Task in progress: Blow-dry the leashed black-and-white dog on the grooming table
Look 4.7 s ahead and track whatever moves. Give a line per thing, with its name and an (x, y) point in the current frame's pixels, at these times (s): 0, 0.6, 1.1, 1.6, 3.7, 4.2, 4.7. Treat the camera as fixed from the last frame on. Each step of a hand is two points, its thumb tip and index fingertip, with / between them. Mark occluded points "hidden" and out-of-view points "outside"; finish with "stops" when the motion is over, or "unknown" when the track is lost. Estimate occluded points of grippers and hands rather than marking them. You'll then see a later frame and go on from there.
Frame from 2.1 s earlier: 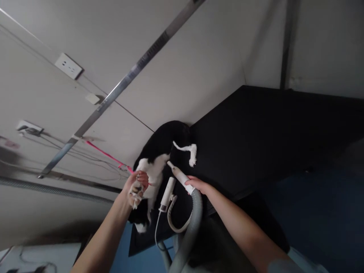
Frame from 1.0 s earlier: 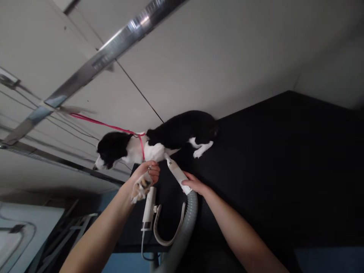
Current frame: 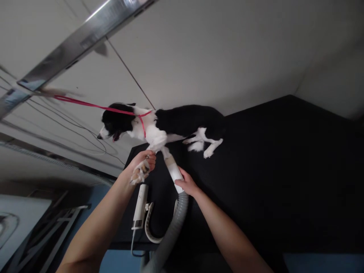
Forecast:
white dryer nozzle with grey hose: (175, 173) (190, 162) (185, 169) (181, 172) hidden (178, 176) (179, 175)
black-and-white dog: (169, 125) (163, 130) (164, 128) (163, 130) hidden (160, 136) (162, 136)
left hand: (157, 155)/(149, 155) (159, 165)/(153, 165) (163, 162)/(157, 162) (166, 164)/(161, 166) unknown
right hand: (177, 180)/(177, 165) (189, 169)/(191, 160) (187, 172)/(188, 162) (181, 176)/(183, 165) unknown

